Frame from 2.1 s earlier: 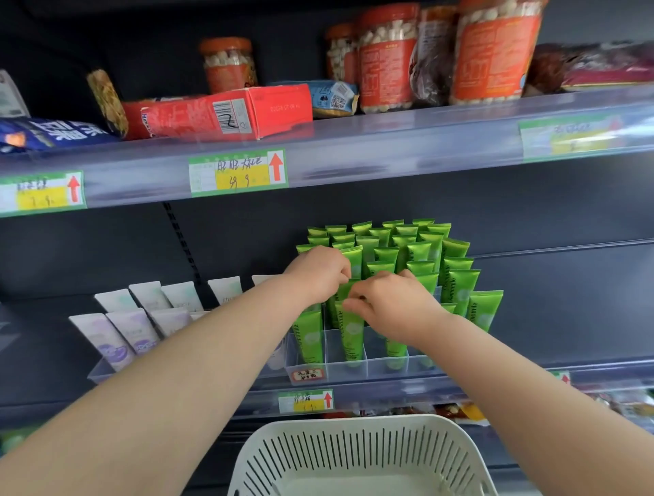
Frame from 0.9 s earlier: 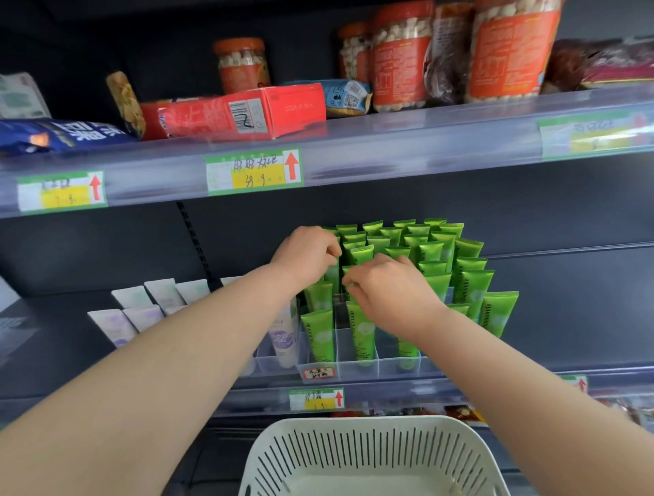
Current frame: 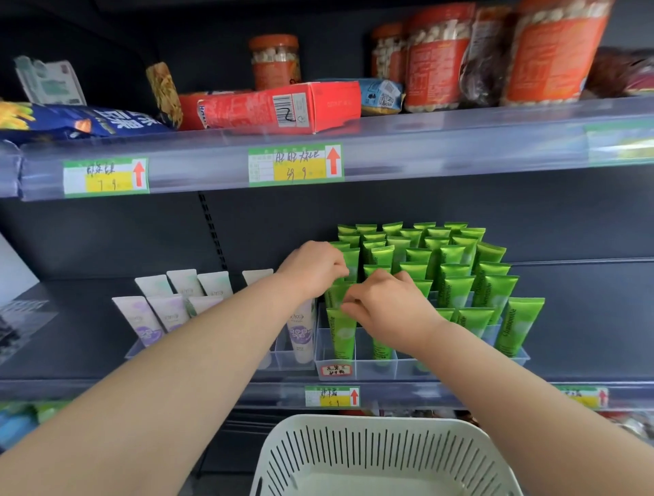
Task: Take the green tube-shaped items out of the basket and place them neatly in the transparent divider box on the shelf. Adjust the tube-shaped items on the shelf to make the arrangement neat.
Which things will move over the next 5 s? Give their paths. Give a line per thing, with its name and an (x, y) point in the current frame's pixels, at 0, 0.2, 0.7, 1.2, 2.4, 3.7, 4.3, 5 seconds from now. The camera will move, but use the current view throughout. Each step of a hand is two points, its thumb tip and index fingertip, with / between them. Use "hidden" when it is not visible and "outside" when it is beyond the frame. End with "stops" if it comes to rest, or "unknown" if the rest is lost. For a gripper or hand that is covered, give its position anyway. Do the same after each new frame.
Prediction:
clear divider box of green tubes: (414, 353) (414, 353) (414, 353) (414, 353) (419, 350) (449, 345) (503, 341) (558, 337)
left hand: (342, 266)/(342, 275) (328, 263)/(336, 254) (336, 266)/(345, 261) (344, 253)/(355, 245) (368, 399)/(363, 351) (392, 400)/(403, 352) (452, 401)/(468, 350) (526, 402)/(546, 347)
right hand: (343, 299)/(348, 302) (360, 288)/(361, 297) (373, 287)/(371, 294) (383, 295)/(381, 293) (446, 394)/(448, 352) (477, 394)/(495, 368) (541, 384)/(565, 367) (615, 376)/(640, 359)

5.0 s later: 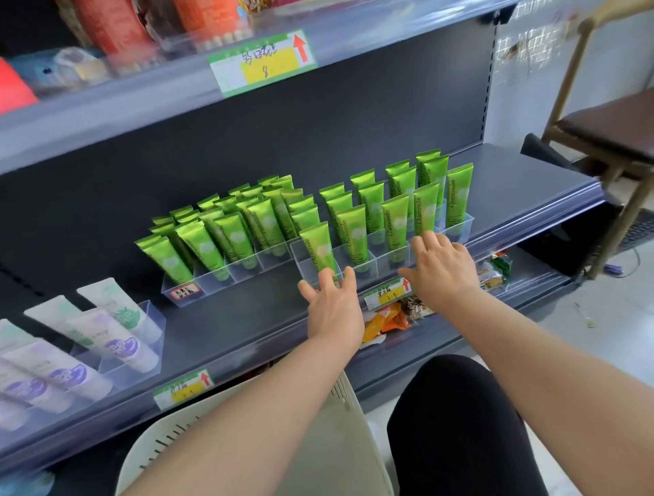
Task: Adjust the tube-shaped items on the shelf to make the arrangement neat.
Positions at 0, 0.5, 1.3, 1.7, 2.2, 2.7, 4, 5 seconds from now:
clear divider box of green tubes: (381, 248) (403, 239) (415, 233) (426, 240) stops
clear divider box packed with green tubes: (235, 261) (235, 261) (235, 261) (235, 261) (239, 258) (237, 262) (242, 309) (249, 314)
left hand: (336, 316)/(345, 264) (363, 306)/(369, 253) (324, 303)/(331, 262) (247, 300)/(233, 267) (223, 293)/(208, 263) (220, 300)/(206, 269) (232, 353)/(204, 313) (264, 243)/(259, 235)
right hand: (396, 266)/(413, 244) (419, 256)/(437, 233) (354, 280)/(371, 266) (279, 287)/(287, 259) (260, 266)/(270, 235) (255, 275)/(267, 245) (258, 324)/(272, 279) (319, 257)/(316, 244)

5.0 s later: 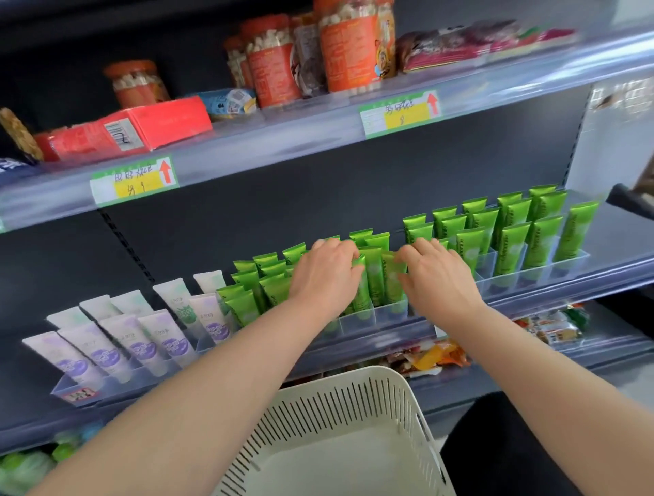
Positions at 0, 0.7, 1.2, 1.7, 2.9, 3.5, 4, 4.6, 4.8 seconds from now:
left hand: (362, 258)/(356, 250) (368, 241)/(373, 240) (373, 226)/(376, 230) (354, 230)/(363, 229) (380, 243)/(381, 244) (382, 238)/(384, 236) (332, 242)/(335, 240) (338, 256)/(338, 252) (336, 263)/(340, 254)
right hand: (405, 277)/(404, 265) (401, 246)/(388, 245) (405, 231)/(396, 228) (390, 220)/(381, 216) (392, 258)/(393, 251) (394, 254)/(386, 241) (362, 259)/(349, 246) (353, 261)/(348, 255) (358, 254)/(355, 244)

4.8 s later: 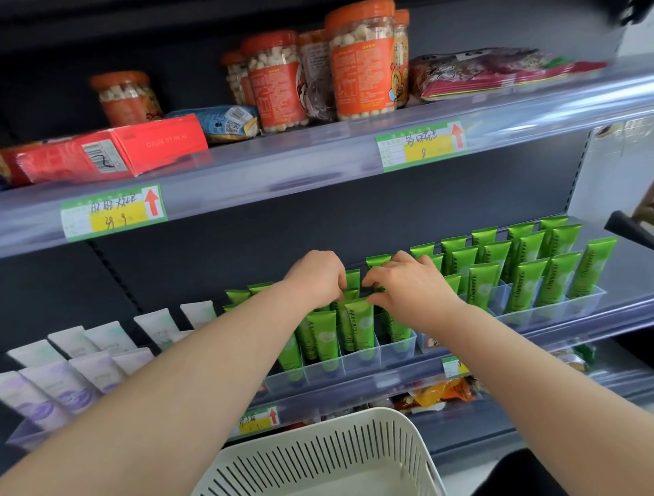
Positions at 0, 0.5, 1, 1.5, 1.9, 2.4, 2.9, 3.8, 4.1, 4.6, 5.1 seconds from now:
left hand: (339, 296)/(343, 287) (351, 279)/(347, 282) (333, 265)/(341, 267) (342, 258)/(351, 262) (334, 264)/(340, 261) (333, 261)/(343, 261) (338, 264)/(344, 262) (292, 286)/(297, 282) (297, 294)/(299, 292) (307, 289)/(312, 290) (290, 273)/(296, 276)
right hand: (365, 290)/(361, 277) (382, 271)/(368, 267) (381, 266)/(371, 263) (375, 266)/(364, 259) (345, 270)/(349, 274) (356, 264)/(348, 271) (375, 260)/(355, 259) (319, 304)/(320, 312) (315, 305)/(313, 304) (347, 290)/(334, 279) (338, 282)/(332, 274)

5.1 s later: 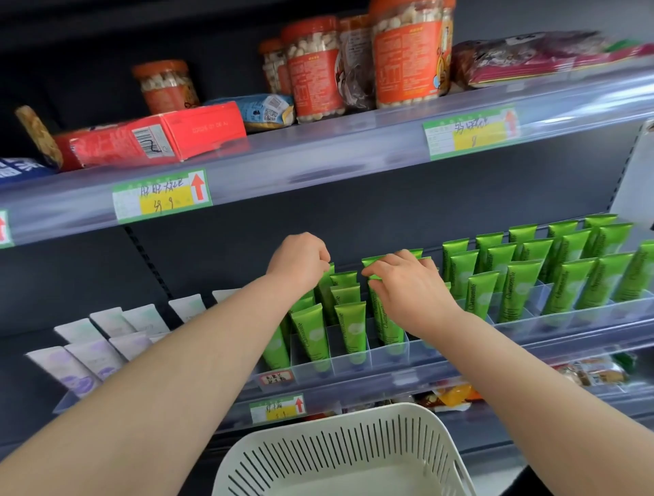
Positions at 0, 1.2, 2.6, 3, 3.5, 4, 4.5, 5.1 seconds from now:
left hand: (320, 263)/(326, 267) (328, 262)/(335, 261) (289, 275)/(295, 275) (290, 285)/(293, 283) (302, 292)/(307, 290) (296, 281)/(300, 279) (299, 267)/(301, 272) (297, 268)/(306, 271)
right hand: (371, 274)/(363, 266) (364, 263)/(345, 261) (307, 302)/(306, 304) (316, 302)/(309, 307) (337, 287)/(330, 281) (339, 284)/(331, 281) (336, 281)/(329, 276) (336, 282)/(335, 278)

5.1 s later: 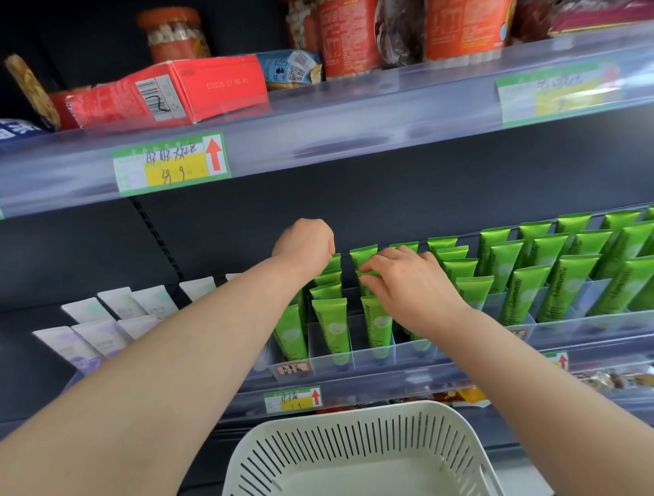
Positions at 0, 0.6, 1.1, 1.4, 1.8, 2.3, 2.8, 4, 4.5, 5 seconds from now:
left hand: (317, 252)/(327, 256) (281, 269)/(284, 267) (257, 281)/(264, 281) (268, 290)/(274, 290) (280, 284)/(285, 286) (274, 259)/(284, 252) (284, 259)/(292, 262) (250, 272)/(255, 273) (178, 311)/(188, 304) (141, 305)/(153, 302)
right hand: (363, 271)/(361, 266) (306, 289)/(297, 275) (287, 302)/(284, 305) (292, 304)/(291, 291) (310, 299)/(308, 281) (309, 301)/(305, 281) (313, 296)/(314, 278) (283, 297)/(277, 280) (245, 311)/(228, 304) (190, 311)/(186, 298)

